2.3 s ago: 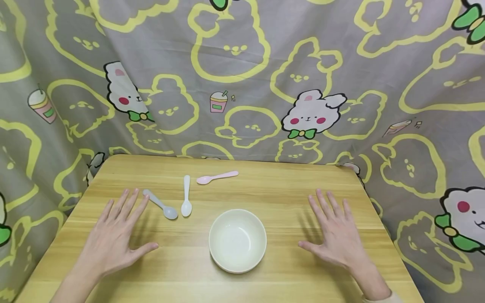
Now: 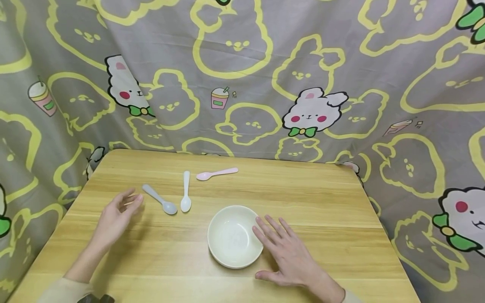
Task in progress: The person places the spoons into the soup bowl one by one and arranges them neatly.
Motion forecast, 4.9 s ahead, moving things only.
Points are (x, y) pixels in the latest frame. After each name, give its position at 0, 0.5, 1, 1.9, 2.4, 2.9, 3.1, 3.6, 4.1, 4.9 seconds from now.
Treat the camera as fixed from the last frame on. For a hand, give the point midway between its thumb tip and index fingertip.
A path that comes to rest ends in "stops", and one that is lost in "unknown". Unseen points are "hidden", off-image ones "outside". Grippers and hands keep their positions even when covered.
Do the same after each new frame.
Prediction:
left hand: (135, 194) (136, 194) (139, 192) (144, 190) (146, 189) (150, 188) (151, 188) (151, 189) (151, 189) (143, 189)

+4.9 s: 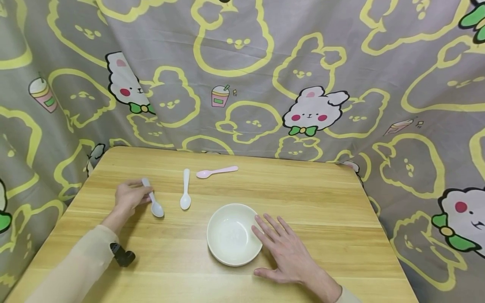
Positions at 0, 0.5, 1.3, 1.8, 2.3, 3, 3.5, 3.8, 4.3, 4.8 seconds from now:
gray-blue plastic spoon: (153, 199) (155, 199) (169, 200) (174, 200) (187, 198) (203, 201) (210, 203) (214, 206) (218, 207) (220, 206)
left hand: (143, 186) (145, 185) (160, 184) (164, 184) (178, 181) (195, 186) (202, 189) (206, 192) (211, 195) (215, 193)

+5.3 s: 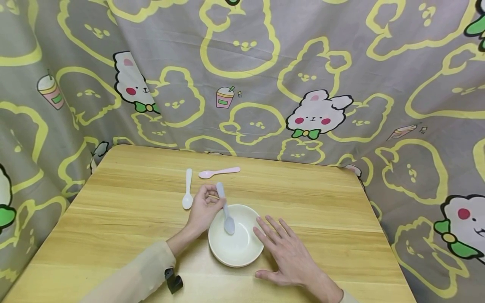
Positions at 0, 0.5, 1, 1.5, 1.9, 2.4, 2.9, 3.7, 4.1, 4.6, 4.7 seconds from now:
gray-blue plastic spoon: (225, 209) (226, 213) (226, 217) (228, 222) (229, 222) (231, 227) stops
left hand: (221, 196) (223, 200) (223, 204) (226, 208) (228, 208) (226, 207) (216, 201) (195, 190) (183, 181) (181, 177) (181, 176)

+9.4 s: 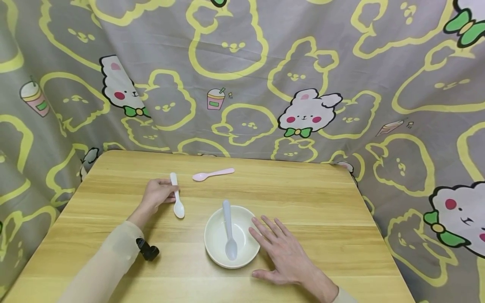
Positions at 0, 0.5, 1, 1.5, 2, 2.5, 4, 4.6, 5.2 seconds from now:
white plastic spoon: (177, 195) (175, 196) (176, 195) (178, 194) (182, 195) (189, 197) (211, 210) stops
left hand: (175, 186) (171, 186) (171, 185) (173, 184) (177, 184) (185, 185) (207, 201) stops

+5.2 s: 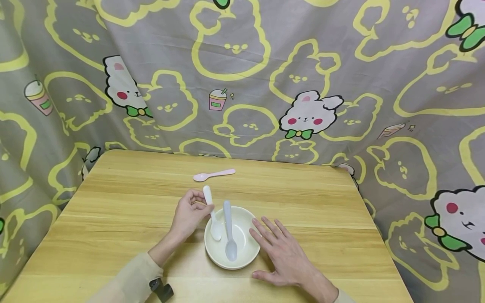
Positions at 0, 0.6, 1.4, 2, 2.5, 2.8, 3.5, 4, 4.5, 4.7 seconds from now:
white plastic spoon: (212, 213) (214, 214) (217, 218) (220, 223) (222, 224) stops
left hand: (209, 203) (209, 206) (213, 210) (216, 212) (218, 211) (218, 211) (210, 190) (211, 177) (216, 171) (220, 172)

